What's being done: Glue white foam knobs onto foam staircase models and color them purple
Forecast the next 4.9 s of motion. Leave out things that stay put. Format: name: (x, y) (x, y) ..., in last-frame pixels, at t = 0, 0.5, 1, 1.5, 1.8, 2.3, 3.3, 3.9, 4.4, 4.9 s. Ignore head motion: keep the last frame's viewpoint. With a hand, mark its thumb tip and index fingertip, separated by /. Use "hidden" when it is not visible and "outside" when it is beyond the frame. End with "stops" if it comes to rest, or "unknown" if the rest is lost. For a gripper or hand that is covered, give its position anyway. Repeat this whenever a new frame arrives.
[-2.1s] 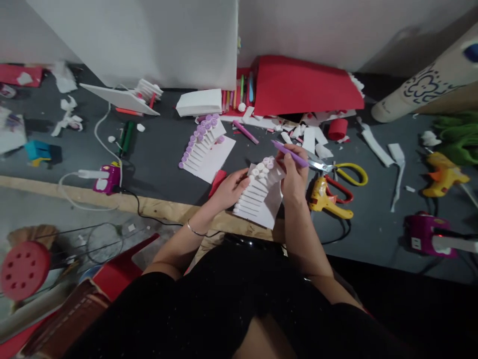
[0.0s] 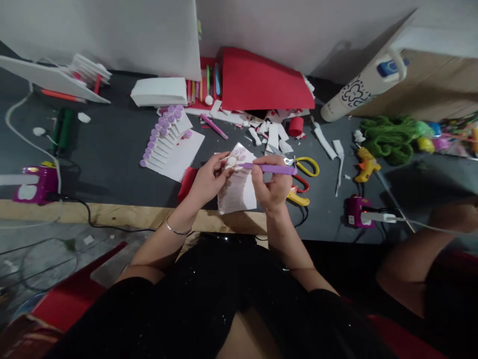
white foam staircase model with white knobs: (238, 181) (230, 175) stops
purple marker pen: (267, 169) (257, 165) (250, 165) stops
left hand: (233, 169)/(231, 155) (231, 162)/(232, 145) stops
right hand: (256, 171)/(256, 170) (244, 160)/(243, 162) (237, 161)/(239, 161) stops

